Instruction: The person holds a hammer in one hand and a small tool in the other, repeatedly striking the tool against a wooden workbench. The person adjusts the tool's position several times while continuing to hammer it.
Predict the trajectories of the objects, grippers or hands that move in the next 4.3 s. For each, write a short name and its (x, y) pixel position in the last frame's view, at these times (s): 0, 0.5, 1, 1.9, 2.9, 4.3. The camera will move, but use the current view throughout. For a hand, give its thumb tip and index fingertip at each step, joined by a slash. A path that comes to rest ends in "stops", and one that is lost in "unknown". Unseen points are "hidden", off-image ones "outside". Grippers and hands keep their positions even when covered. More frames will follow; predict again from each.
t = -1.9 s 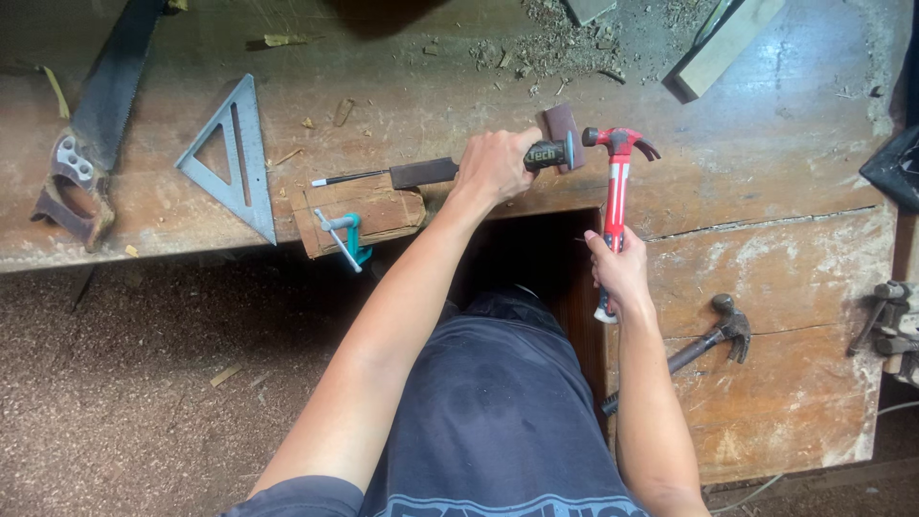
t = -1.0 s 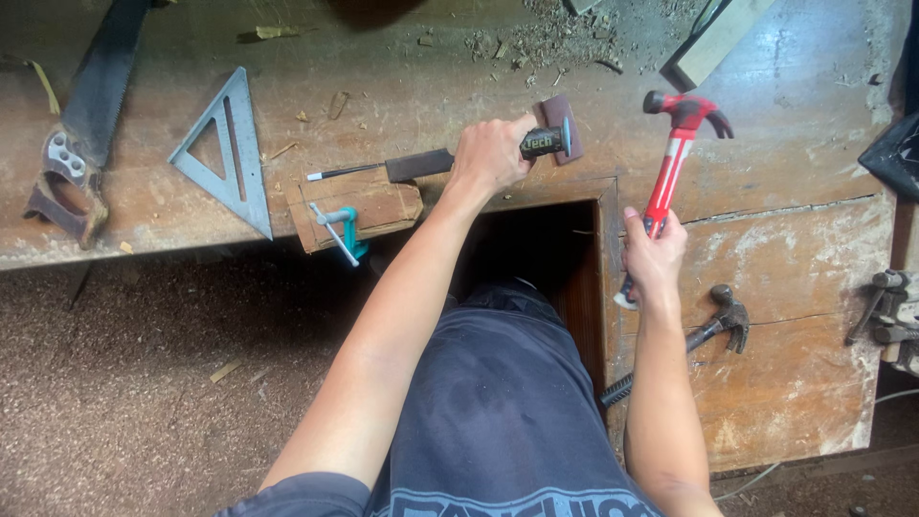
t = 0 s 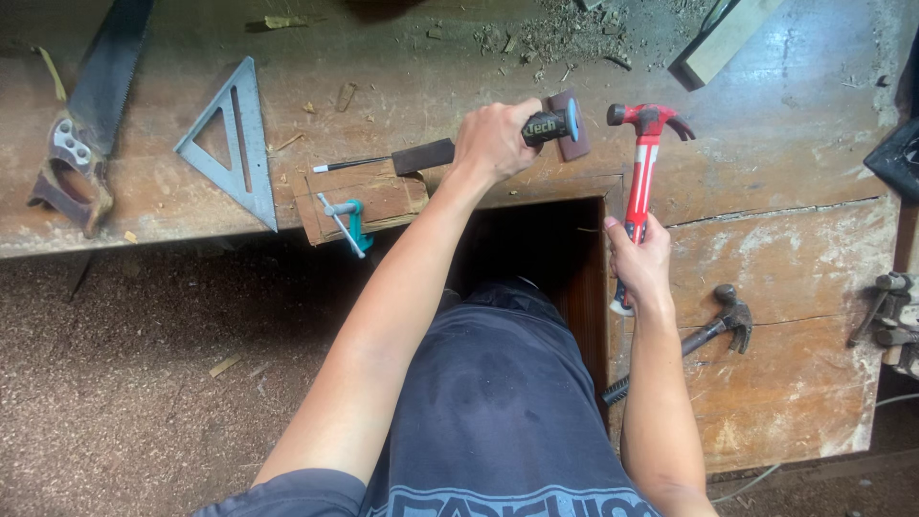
red claw hammer: (642, 187) (623, 191) (649, 177) (675, 162) (683, 167) (711, 177)
left hand: (529, 141)/(542, 121) (530, 141)/(537, 124) (525, 132)/(530, 120) (526, 134)/(530, 120) (526, 134)/(529, 113) (519, 145)/(524, 128)
right hand: (606, 220)/(617, 229) (597, 220)/(610, 228) (612, 210)/(626, 223) (632, 195)/(644, 212) (633, 194)/(645, 210) (673, 207)/(684, 225)

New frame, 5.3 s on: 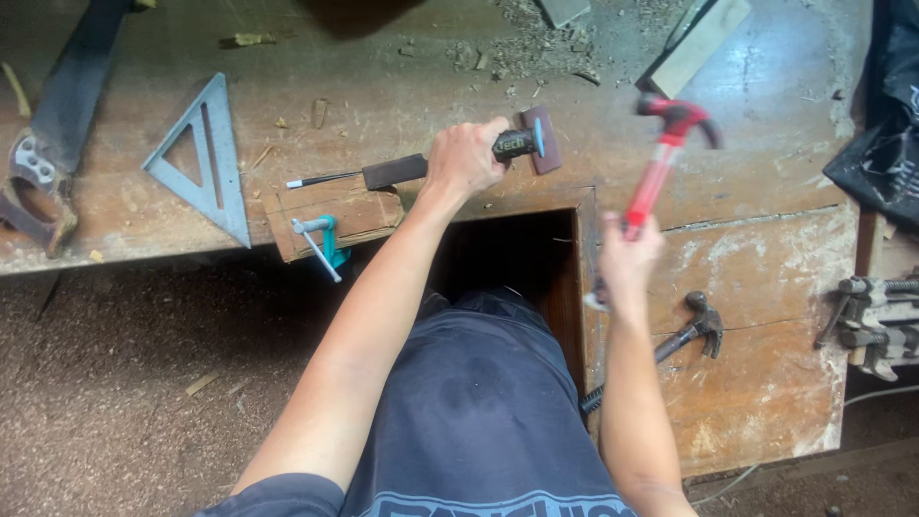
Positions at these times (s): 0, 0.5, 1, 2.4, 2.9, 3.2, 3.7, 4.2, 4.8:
red claw hammer: (650, 184) (591, 193) (617, 193) (585, 198) (653, 186) (647, 173) (640, 178) (594, 188) (701, 172)
right hand: (603, 215)/(613, 227) (580, 229)/(595, 229) (588, 223)/(600, 231) (572, 235)/(584, 236) (612, 213)/(620, 220) (612, 205)/(623, 217) (603, 216)/(612, 229) (584, 221)/(597, 225) (648, 200)/(658, 212)

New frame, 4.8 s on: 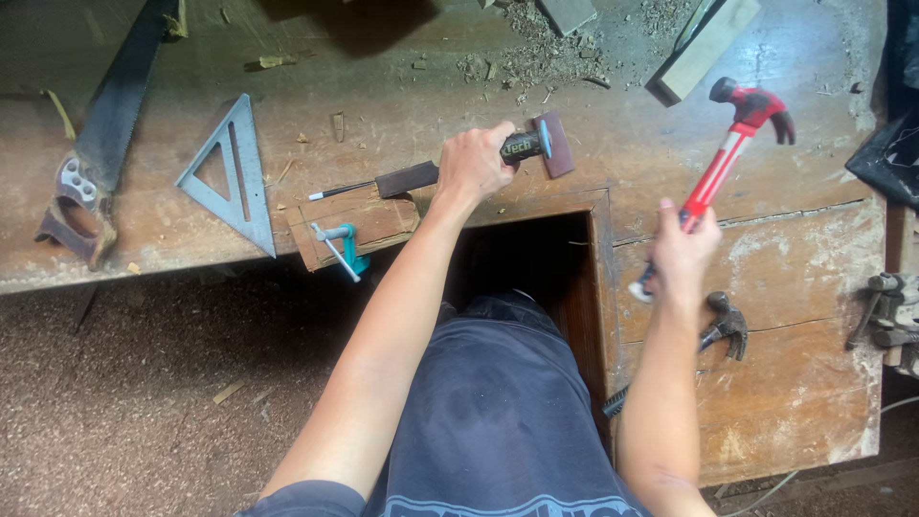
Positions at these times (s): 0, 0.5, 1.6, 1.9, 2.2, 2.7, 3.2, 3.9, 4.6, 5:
red claw hammer: (714, 175) (683, 177) (699, 168) (601, 208) (687, 174) (679, 181) (658, 178) (642, 183) (604, 185) (634, 176)
left hand: (506, 160)/(513, 141) (503, 163)/(507, 143) (505, 160)/(510, 141) (502, 158)/(506, 136) (505, 161)/(509, 141) (508, 159)/(509, 142) (505, 162)/(509, 143) (501, 163)/(502, 145) (493, 156)/(494, 137) (492, 153)/(493, 138)
right hand: (660, 204)/(671, 216) (630, 206)/(640, 218) (648, 200)/(661, 216) (577, 229)/(591, 232) (637, 206)/(648, 219) (632, 210)/(645, 222) (617, 213)/(630, 225) (608, 212)/(621, 223) (583, 221)/(597, 228) (594, 210)/(607, 212)

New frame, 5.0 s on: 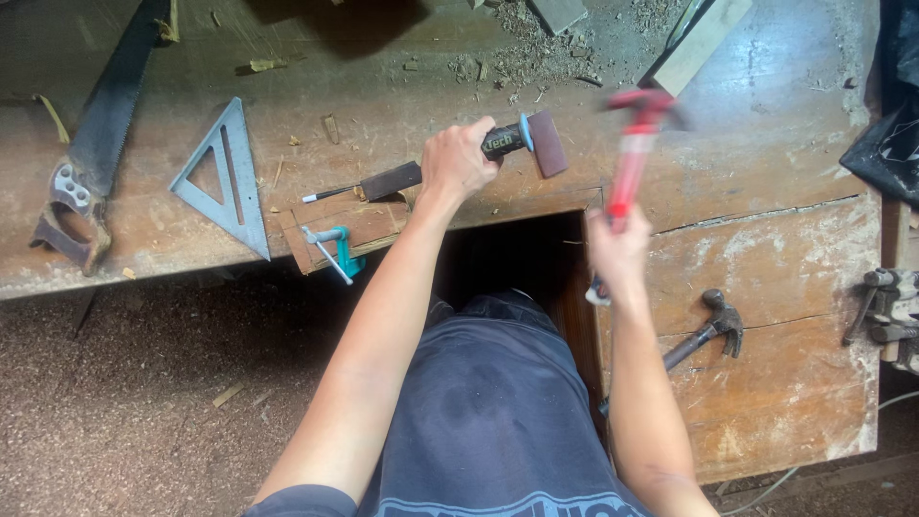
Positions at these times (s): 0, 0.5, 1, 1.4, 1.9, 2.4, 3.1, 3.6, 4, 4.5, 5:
red claw hammer: (629, 175) (581, 175) (588, 176) (585, 180) (582, 185) (582, 186) (588, 189) (581, 187) (588, 184) (613, 183) (628, 199)
black-handled chisel with blue cap: (451, 159) (407, 187) (467, 170) (468, 160) (479, 162) (468, 157) (461, 144) (483, 164) (476, 163) (474, 165) (475, 179)
left hand: (487, 156)/(488, 140) (450, 185)/(450, 168) (511, 167)/(516, 150) (514, 156)/(505, 142) (516, 165)/(531, 133) (510, 148)/(506, 140) (502, 126)/(499, 116) (531, 164)/(539, 137) (517, 160)/(524, 142) (516, 163)/(523, 140) (514, 178)/(519, 167)
right hand: (590, 210)/(603, 212) (560, 213)/(574, 220) (564, 209)/(573, 220) (559, 215)/(567, 223) (558, 217)/(565, 223) (559, 218)/(568, 225) (563, 220)/(574, 231) (557, 221)/(568, 229) (562, 219)/(569, 224) (588, 217)/(599, 230) (600, 231)/(611, 244)

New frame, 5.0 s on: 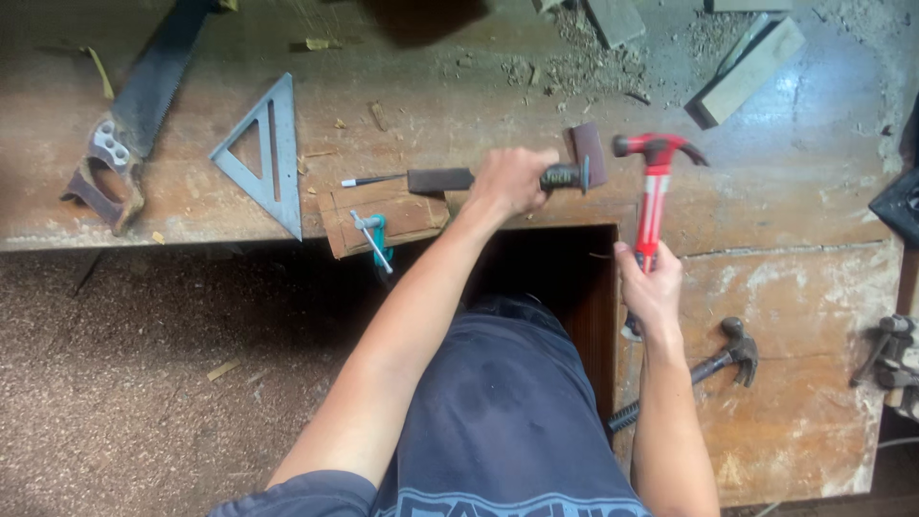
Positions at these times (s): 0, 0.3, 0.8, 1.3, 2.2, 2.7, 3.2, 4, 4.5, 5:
red claw hammer: (652, 214) (657, 211) (660, 193) (650, 192) (685, 200) (647, 209) (650, 207) (698, 209) (733, 193) (627, 213)
black-handled chisel with blue cap: (501, 178) (496, 156) (501, 158) (501, 162) stops
left hand: (540, 182)/(546, 171) (539, 156)/(541, 147) (542, 161)/(547, 146) (544, 160)/(548, 149) (539, 161)/(545, 148) (542, 160)/(544, 146) (540, 160)/(544, 147) (534, 164)/(537, 150) stops
right hand: (620, 242)/(629, 257) (625, 241)/(635, 257) (625, 224)/(636, 241) (617, 225)/(629, 240) (639, 226)/(649, 245) (618, 236)/(630, 252) (623, 231)/(631, 238) (655, 233)/(664, 249) (683, 225)/(694, 240) (605, 244)/(617, 251)

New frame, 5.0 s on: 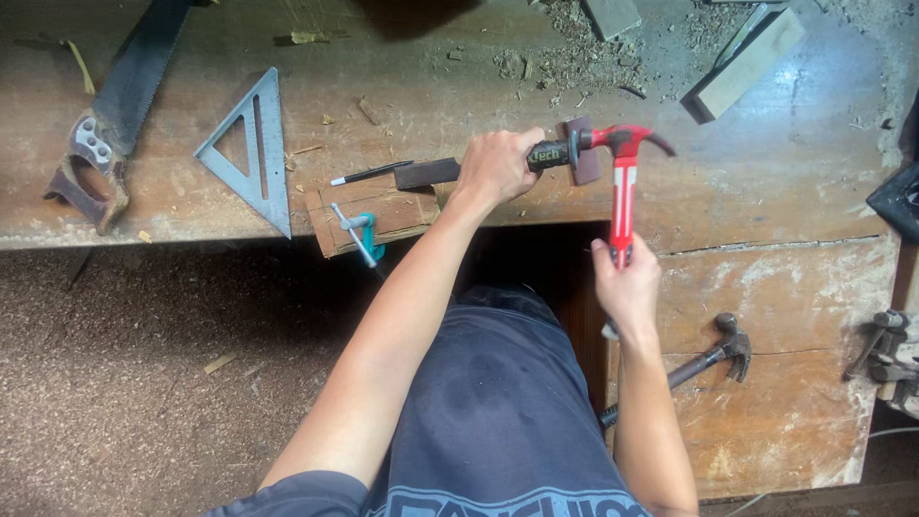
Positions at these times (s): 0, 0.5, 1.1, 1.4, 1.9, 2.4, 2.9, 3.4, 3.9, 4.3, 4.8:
red claw hammer: (623, 210) (662, 205) (782, 193) (792, 191) (717, 185) (715, 183) (725, 183) (677, 188) (680, 190) (677, 190) (652, 182)
black-handled chisel with blue cap: (490, 162) (492, 161) (490, 160) (488, 159) (484, 161) (480, 161) (480, 159) (472, 158) (472, 163) (494, 154) (463, 176)
left hand: (529, 167)/(534, 150) (531, 160)/(536, 148) (527, 158)/(533, 140) (525, 158)/(533, 140) (524, 156)/(529, 140) (523, 157)/(524, 140) (520, 154)/(523, 141) (515, 154)/(518, 139) (513, 156)/(516, 138) (535, 155)/(540, 135) (503, 174)/(507, 151)
right hand: (601, 241)/(613, 248) (629, 235)/(638, 245) (717, 224)/(729, 242) (724, 215)/(732, 235) (668, 216)/(677, 238) (663, 205)/(668, 225) (660, 223)/(673, 227) (653, 231)/(652, 203) (645, 226)/(653, 231) (644, 227)/(647, 230) (624, 222)/(629, 222)

